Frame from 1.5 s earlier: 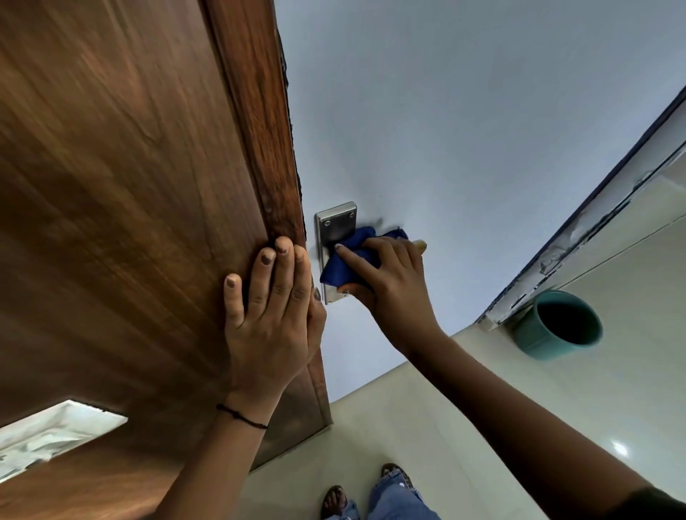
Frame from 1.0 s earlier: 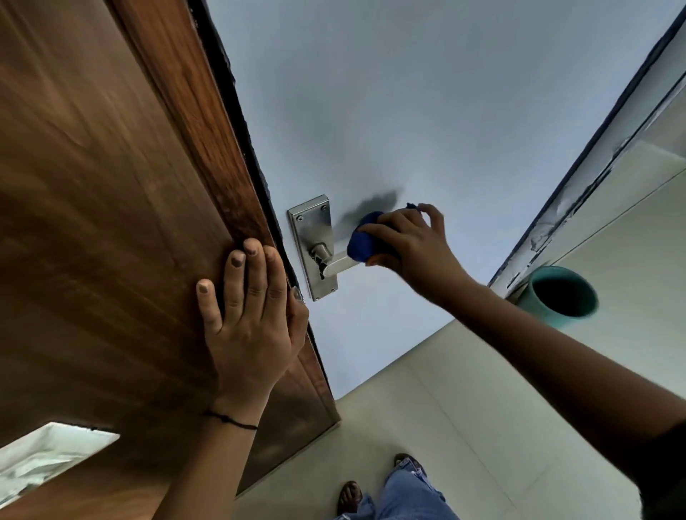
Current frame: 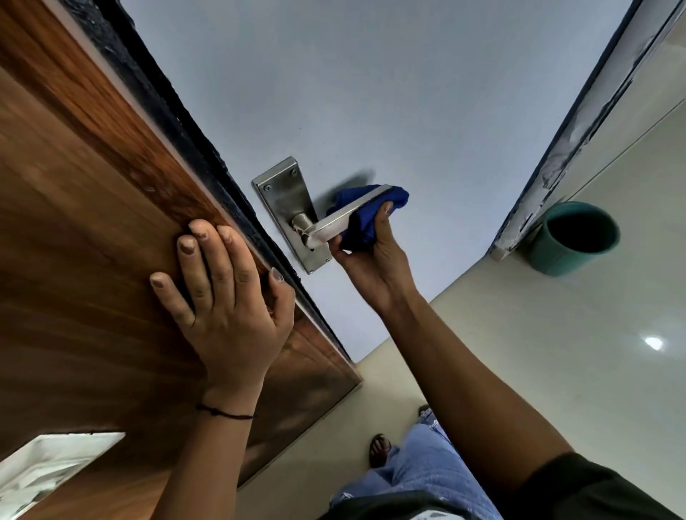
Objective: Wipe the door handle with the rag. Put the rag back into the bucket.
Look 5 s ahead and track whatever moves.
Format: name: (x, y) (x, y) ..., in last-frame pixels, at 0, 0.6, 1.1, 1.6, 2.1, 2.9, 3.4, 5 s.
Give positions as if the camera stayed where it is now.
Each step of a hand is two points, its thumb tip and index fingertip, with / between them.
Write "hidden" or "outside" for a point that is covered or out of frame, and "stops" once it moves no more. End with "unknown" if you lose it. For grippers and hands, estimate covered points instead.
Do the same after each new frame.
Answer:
blue rag: (366, 214) (329, 239) (311, 258) (382, 220) (353, 235) (387, 199) (333, 254) outside
left hand: (264, 265)/(221, 224) (265, 267)/(218, 227) (266, 266)/(222, 227) (266, 265)/(219, 222) (268, 266)/(221, 222) (271, 266)/(225, 222) (267, 266)/(220, 221) outside
right hand: (381, 201)/(357, 196) (332, 237)/(322, 227) (303, 268)/(311, 245) (374, 232)/(403, 198) (345, 245)/(357, 218) (377, 215)/(369, 190) (334, 255)/(326, 248) outside

